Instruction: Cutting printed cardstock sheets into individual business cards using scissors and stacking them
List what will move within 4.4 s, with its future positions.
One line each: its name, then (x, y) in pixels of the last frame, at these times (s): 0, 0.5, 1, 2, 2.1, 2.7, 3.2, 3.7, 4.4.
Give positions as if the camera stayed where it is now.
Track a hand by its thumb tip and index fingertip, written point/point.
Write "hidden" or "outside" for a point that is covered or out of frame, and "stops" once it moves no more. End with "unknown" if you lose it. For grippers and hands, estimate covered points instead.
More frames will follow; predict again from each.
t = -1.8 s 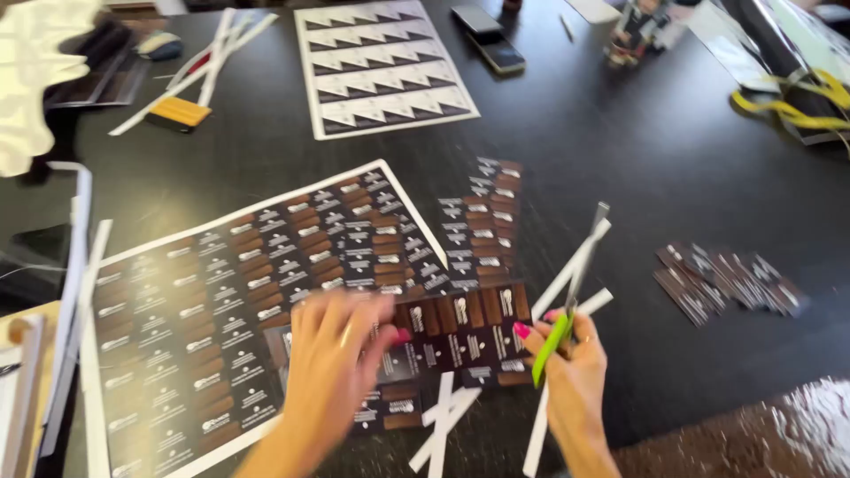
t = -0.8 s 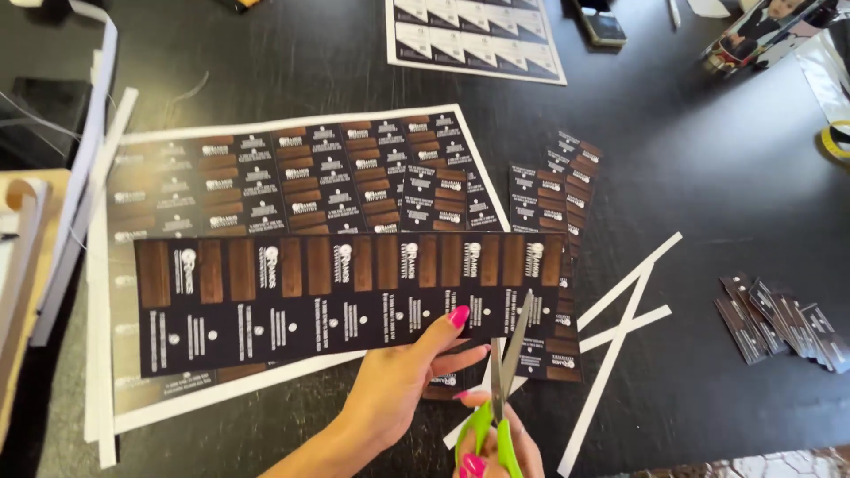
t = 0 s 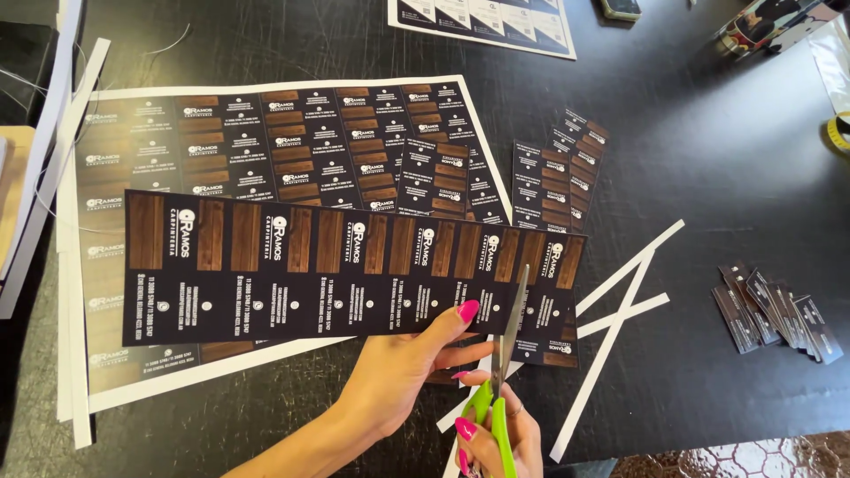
green-handled scissors: (497, 386) (496, 385) (494, 384) (495, 384) (495, 384) (504, 380) (512, 376) (509, 372) (563, 369)
brown and black business card strip: (356, 272) (357, 271) (358, 270) (362, 275) (362, 276) (364, 289) (377, 295) (377, 294) (334, 279)
left hand: (471, 309)/(480, 328) (473, 310)/(479, 321) (467, 311)/(474, 316) (469, 318)/(478, 313) (468, 319)/(477, 313) (483, 330)/(483, 352) (482, 335)/(481, 350) (490, 334)/(487, 350) (484, 321)/(417, 360)
right hand: (457, 420)/(460, 380) (455, 418)/(457, 378) (451, 414)/(453, 387) (453, 409)/(455, 397) (453, 411)/(455, 399) (458, 409)/(466, 389) (464, 404)/(469, 379) (470, 397)/(476, 369) (510, 378)/(510, 352)

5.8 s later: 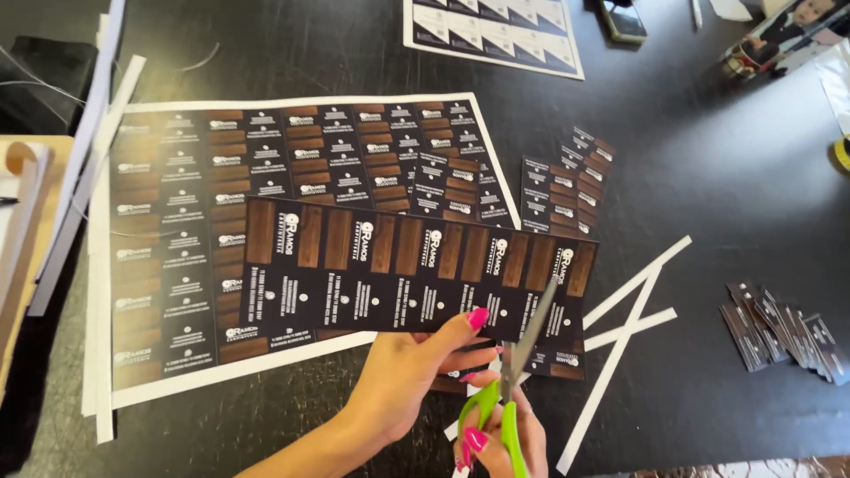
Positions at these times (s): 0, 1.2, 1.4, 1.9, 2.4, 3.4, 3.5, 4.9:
brown and black business card strip: (420, 274) (413, 270) (416, 271) (418, 274) (418, 274) (441, 294) (441, 293) (423, 252)
left hand: (478, 317)/(489, 327) (473, 314)/(485, 327) (479, 321)/(487, 334) (479, 322)/(492, 337) (483, 324)/(490, 343) (496, 344)/(487, 380) (498, 344)/(491, 378) (457, 297)/(401, 344)
right hand: (459, 424)/(472, 381) (460, 416)/(458, 381) (459, 418)/(460, 389) (460, 416)/(459, 393) (458, 410)/(458, 395) (472, 399)/(469, 380) (473, 400)/(469, 381) (449, 444)/(448, 398)

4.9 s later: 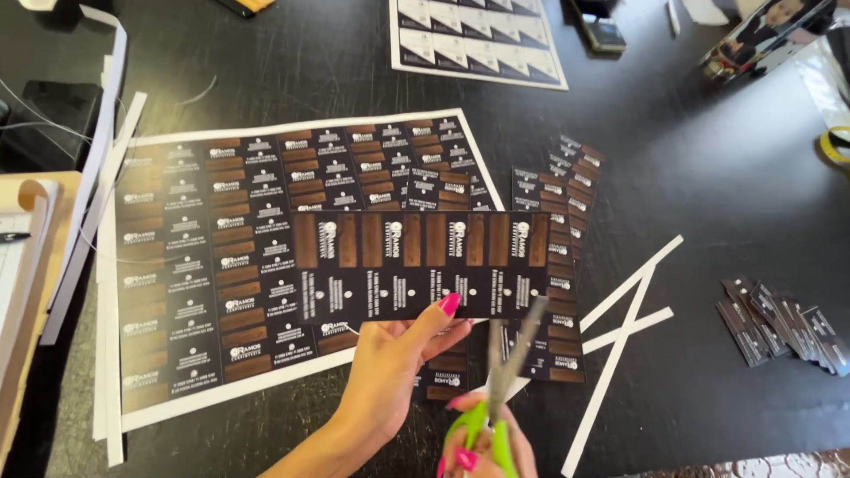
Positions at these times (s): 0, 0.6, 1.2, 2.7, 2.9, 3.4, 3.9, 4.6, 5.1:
green-handled scissors: (498, 398) (494, 391) (496, 390) (505, 387) (512, 381) (513, 381) (511, 380) (581, 357) (517, 390)
brown and black business card strip: (421, 266) (446, 288) (447, 289) (455, 298) (459, 300) (464, 301) (463, 300) (435, 296) (449, 270)
left hand: (456, 308)/(403, 356) (469, 330)/(481, 347) (474, 332)/(487, 343) (484, 342)/(481, 380) (490, 348)/(502, 376) (490, 346)/(487, 384) (489, 346)/(496, 379) (488, 341)/(490, 355) (458, 310)/(401, 367)
right hand: (455, 454)/(453, 409) (455, 427)/(455, 393) (457, 421)/(457, 393) (465, 427)/(464, 388) (472, 409)/(469, 383) (472, 405)/(472, 379) (474, 417)/(468, 383) (524, 369)/(547, 334) (515, 392)/(472, 403)

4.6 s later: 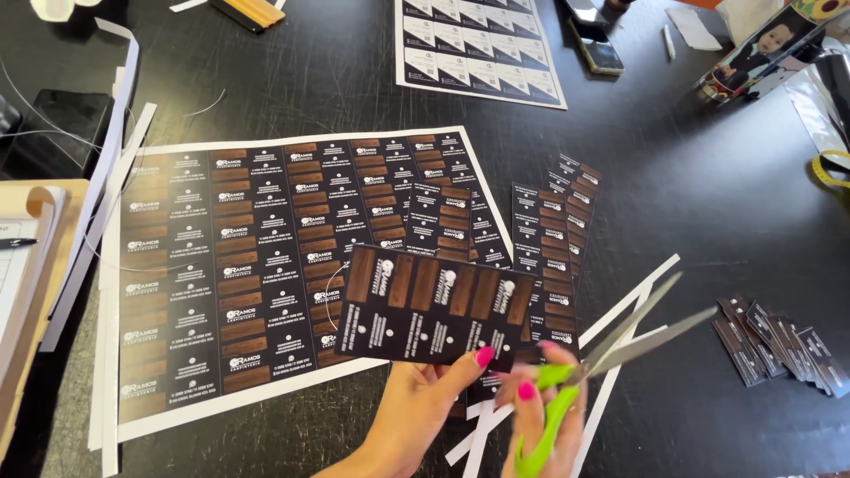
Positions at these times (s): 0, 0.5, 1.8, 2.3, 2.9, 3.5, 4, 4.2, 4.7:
green-handled scissors: (579, 373) (515, 405) (488, 398) (487, 400) (490, 397) (495, 389) (493, 389) (492, 387) (530, 365)
brown and black business card strip: (436, 309) (450, 284) (469, 299) (471, 301) (478, 308) (486, 322) (482, 321) (480, 319) (457, 315)
left hand: (488, 355)/(489, 369) (458, 324)/(401, 379) (467, 340)/(477, 344) (474, 340)/(471, 368) (474, 350)/(486, 350) (488, 357)/(490, 382) (487, 355)/(485, 364) (486, 355)/(483, 377) (483, 348)/(479, 342)
right hand: (523, 384)/(546, 350) (512, 407)/(470, 418) (448, 432)/(453, 403) (455, 441)/(450, 414) (447, 436)/(448, 408) (458, 418)/(462, 388) (457, 410)/(458, 393) (456, 410)/(457, 395) unknown

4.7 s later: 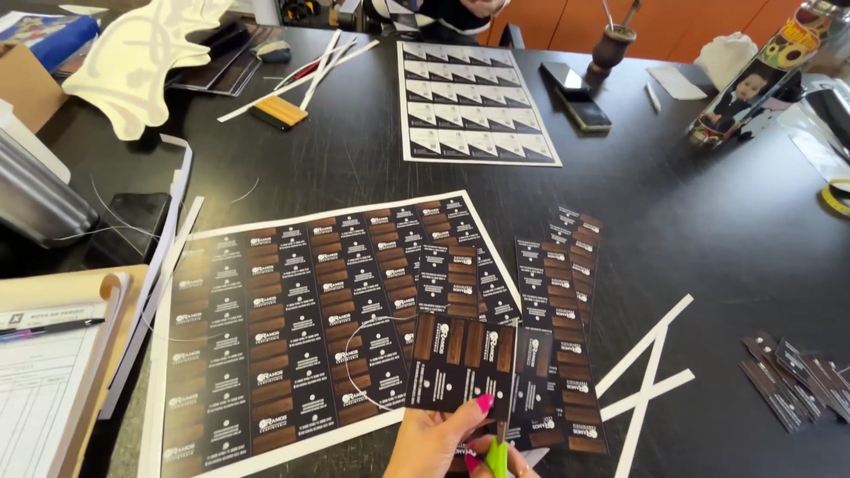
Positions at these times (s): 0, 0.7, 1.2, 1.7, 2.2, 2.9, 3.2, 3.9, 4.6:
green-handled scissors: (540, 416) (594, 376) outside (494, 456) (490, 448) (492, 449) (495, 451) (493, 448) (501, 435)
brown and black business card strip: (464, 368) (506, 368) (471, 345) (473, 351) (468, 349) (467, 353) (468, 355) (463, 354) (460, 369)
left hand: (489, 398)/(487, 393) (469, 380)/(457, 396) (442, 358)/(419, 379) (443, 363)/(419, 382) (442, 362)/(416, 386) (442, 364)/(415, 388) (442, 367)/(415, 391) (441, 365)/(411, 387) (454, 377)/(422, 402)

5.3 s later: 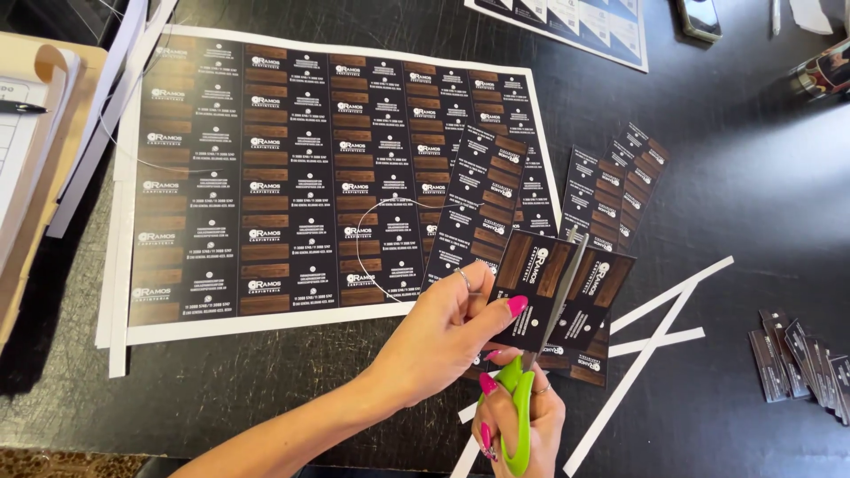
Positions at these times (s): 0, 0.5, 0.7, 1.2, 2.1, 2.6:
green-handled scissors: (527, 360) (527, 358) (527, 372) (615, 424) (539, 347) (668, 283)
brown and black business card strip: (471, 234) (471, 234) (471, 234) (471, 234) (467, 257) (520, 257)
small bunch of cut business cards: (551, 356) (551, 356) (551, 356) (551, 356) (591, 308) (671, 341)
left hand: (519, 300)/(476, 317) (520, 300)/(477, 317) (523, 311)/(487, 323) (511, 302)/(498, 292) (529, 172)/(518, 131) (622, 126)/(635, 118)
right hand: (488, 382)/(490, 361) (486, 388)/(489, 366) (486, 397)/(488, 383) (559, 434)/(566, 407) (519, 366)/(560, 321) (613, 303)/(643, 269)

